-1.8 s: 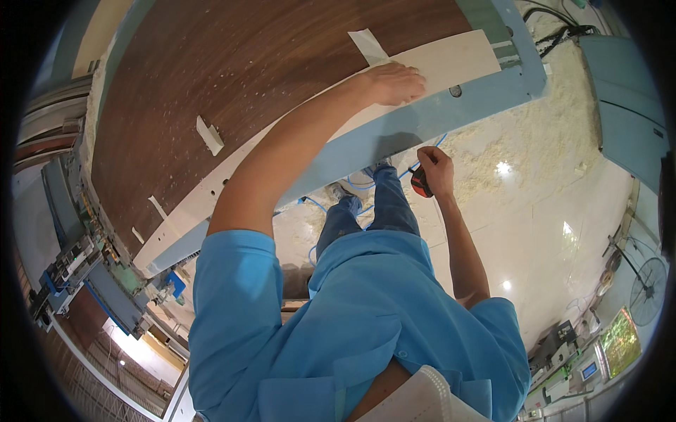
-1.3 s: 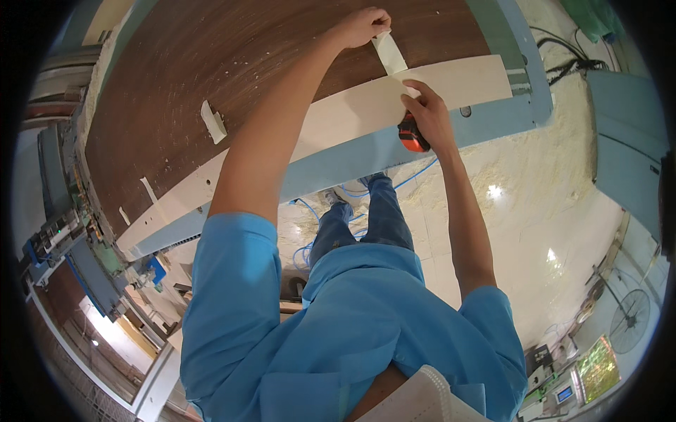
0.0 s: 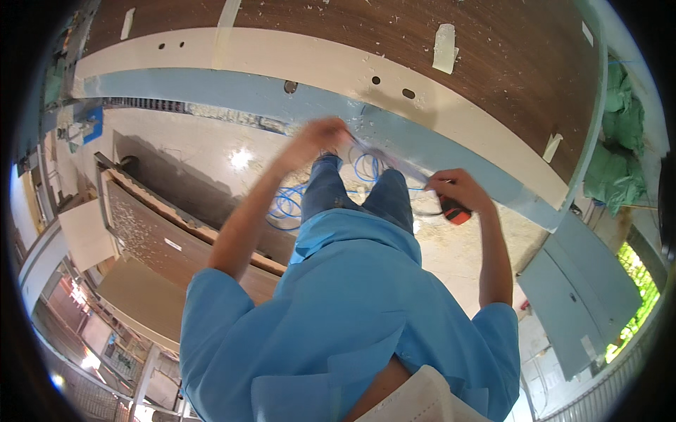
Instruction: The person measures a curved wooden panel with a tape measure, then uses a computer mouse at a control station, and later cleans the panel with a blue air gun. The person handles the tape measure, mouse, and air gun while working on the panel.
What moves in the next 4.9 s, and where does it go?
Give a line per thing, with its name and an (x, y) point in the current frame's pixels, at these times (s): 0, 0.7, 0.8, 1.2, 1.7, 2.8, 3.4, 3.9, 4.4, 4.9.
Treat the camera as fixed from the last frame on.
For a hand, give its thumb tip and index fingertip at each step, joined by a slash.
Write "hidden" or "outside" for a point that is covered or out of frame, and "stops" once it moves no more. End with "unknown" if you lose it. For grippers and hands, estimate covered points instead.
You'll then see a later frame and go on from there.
orange and black tape measure: (455, 209) (504, 159) (501, 159) (496, 157) (496, 157) (495, 156) (470, 211) (452, 221) (451, 220) (447, 218)
left hand: (346, 140)/(348, 138) (391, 112)/(387, 114) (388, 114)/(384, 116) (391, 111)/(386, 113) (392, 112)/(387, 115) (392, 109)/(380, 110) (372, 73)/(378, 67) (372, 76)/(374, 72) stops
right hand: (432, 186)/(429, 189) (500, 131)/(502, 139) (498, 131)/(499, 138) (492, 128)/(495, 137) (492, 129)/(496, 137) (491, 129)/(494, 136) (477, 184)/(475, 186) (463, 197)/(459, 200) (461, 195)/(458, 198) (458, 195)/(455, 196)

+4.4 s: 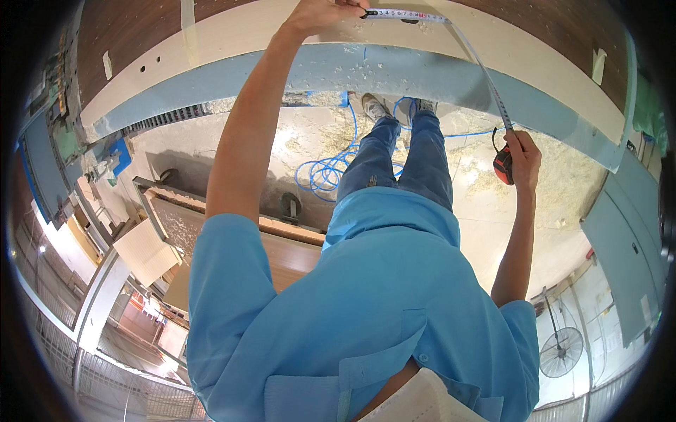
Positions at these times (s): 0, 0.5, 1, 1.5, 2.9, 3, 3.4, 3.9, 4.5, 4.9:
orange and black tape measure: (504, 166) (499, 164) (499, 164) (500, 164) (401, 141) (384, 154) (355, 177) (371, 191) (570, 159) (609, 146)
long cream panel with holes: (266, 24) (266, 24) (266, 24) (266, 24) (266, 24) (266, 24) (266, 24) (266, 24) (294, 16) (289, 20)
masking tape strip: (189, 27) (189, 27) (189, 27) (189, 27) (191, 18) (192, 11) outside outside stops
left hand: (362, 13)/(363, 9) (362, 15)/(363, 10) (360, 9)/(365, 4) (361, 11)/(366, 6) (213, 50)/(208, 54) (214, 51)/(213, 56) outside outside (216, 55)/(225, 57) (238, 57)/(247, 62)
right hand: (511, 134)/(508, 138) (507, 134)/(504, 136) (505, 134)/(502, 136) (506, 133)/(503, 137) (384, 111)/(391, 116) (365, 122)/(372, 125) (347, 145)/(353, 151) (379, 159)/(377, 169) (587, 159)/(581, 151) (622, 143)/(614, 135)

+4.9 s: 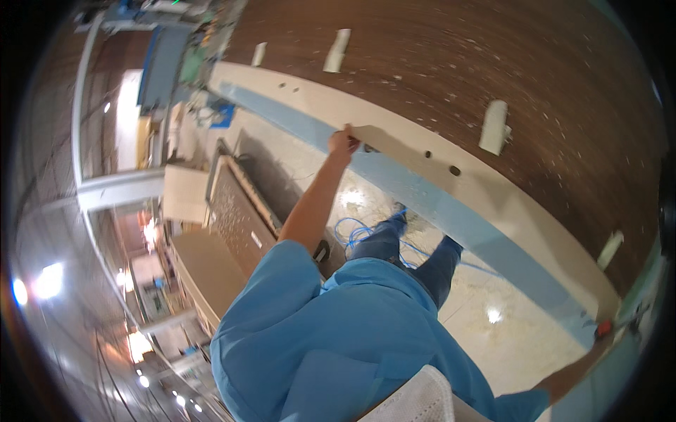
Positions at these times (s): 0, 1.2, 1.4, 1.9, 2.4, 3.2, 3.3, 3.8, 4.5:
orange and black tape measure: (603, 330) (576, 316) (572, 311) (552, 305) (503, 247) (483, 241) (482, 241) (490, 246) (391, 204)
long cream panel with holes: (380, 129) (337, 112) (334, 111) (355, 121) (340, 111) stops
masking tape strip: (610, 249) (610, 249) (610, 249) (610, 249) (610, 249) (596, 258) stops
masking tape strip: (494, 127) (494, 127) (494, 127) (494, 127) (494, 127) (494, 127) (494, 127) (494, 127) (481, 133)
left hand: (344, 125)/(348, 132) (302, 117)/(299, 115) (298, 108)/(301, 109) (405, 160)/(411, 150) (509, 203)/(512, 219) (504, 203)/(501, 217) (503, 203)/(500, 217) (511, 210)/(509, 224) (399, 168)/(403, 181)
right hand: (616, 330)/(614, 320) (591, 304)/(588, 295) (589, 303)/(587, 296) (573, 294)/(569, 284) (571, 247)/(580, 246) (578, 284)/(582, 276) (572, 288)/(577, 282) (564, 272)/(582, 267) (483, 158)/(491, 151)

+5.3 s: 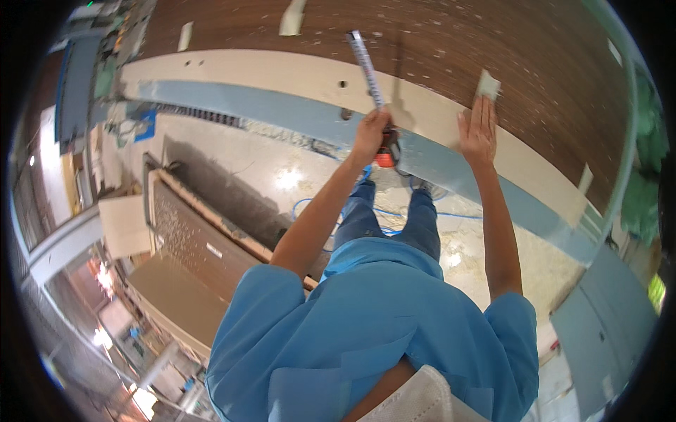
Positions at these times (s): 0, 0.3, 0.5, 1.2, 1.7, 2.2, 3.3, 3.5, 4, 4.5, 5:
orange and black tape measure: (388, 150) (395, 148) (380, 157) (276, 206) (284, 204) (279, 203) (293, 234) (309, 263) (311, 241) (320, 250) (307, 232)
masking tape strip: (293, 17) (293, 17) (293, 17) (300, 13) (272, 42) (281, 48) (285, 32) stops
masking tape strip: (185, 36) (185, 36) (185, 36) (185, 36) (185, 36) hidden (190, 37) (202, 27) (178, 45) (177, 50) (183, 46)
left hand: (385, 109)/(391, 120) (390, 107)/(397, 120) (375, 114)/(383, 128) (256, 181)/(265, 186) (266, 178)/(275, 184) (260, 180)/(269, 185) (274, 216)/(281, 216) (290, 255)/(297, 255) (290, 233)/(298, 232) (299, 242)/(307, 242) (287, 216)/(295, 219)
right hand: (459, 120)/(479, 101) (443, 151)/(467, 131) (416, 116)/(423, 101) (315, 30)/(334, 21) (266, 93)/(273, 95) (303, 84)/(306, 58) (204, 26)/(216, 21) (198, 16)/(207, 11) (185, 54)/(184, 47) (180, 68)/(179, 53) (259, 177)/(265, 170)

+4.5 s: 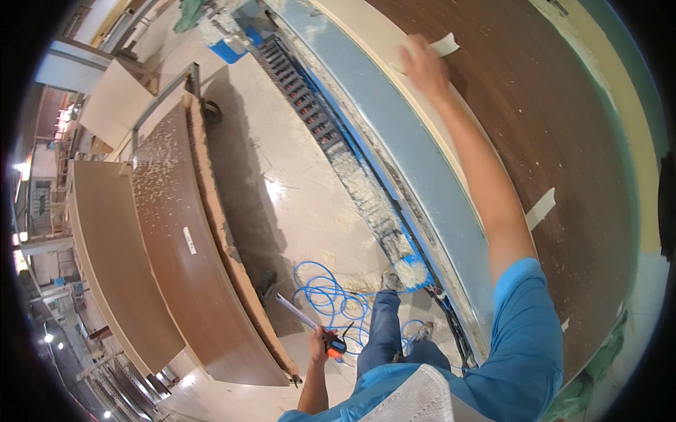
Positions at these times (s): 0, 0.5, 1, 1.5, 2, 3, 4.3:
orange and black tape measure: (335, 346) (339, 328) (433, 392) outside outside outside outside
left hand: (317, 325)/(325, 330) (332, 302)/(337, 309) (455, 382)/(451, 382) outside outside outside outside
right hand: (393, 56)/(408, 40) (371, 277)/(373, 266) (429, 411)/(429, 406) outside outside outside outside

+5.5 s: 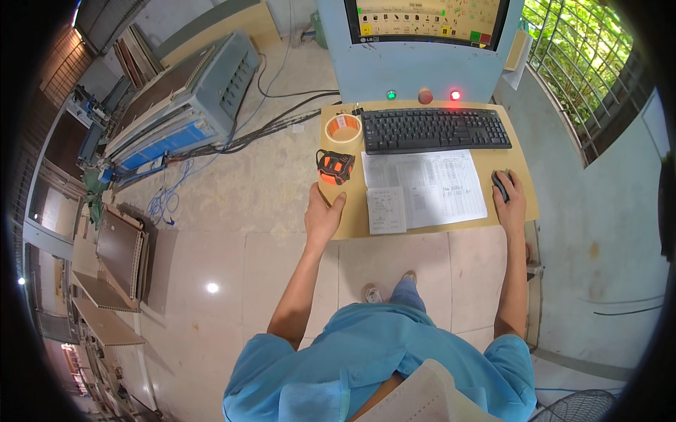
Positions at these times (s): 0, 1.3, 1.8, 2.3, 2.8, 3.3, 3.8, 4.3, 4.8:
orange and black tape measure: (335, 167) (335, 167) (335, 167) (335, 167) (335, 167) (340, 165) (331, 185) (342, 189) (334, 186)
left hand: (342, 196)/(322, 183) (341, 196)/(318, 182) (342, 196)/(320, 183) (340, 195)/(320, 183) (341, 195)/(315, 181) (354, 174)/(327, 145) (350, 193)/(322, 171) (358, 196)/(333, 173) (351, 192)/(327, 174)

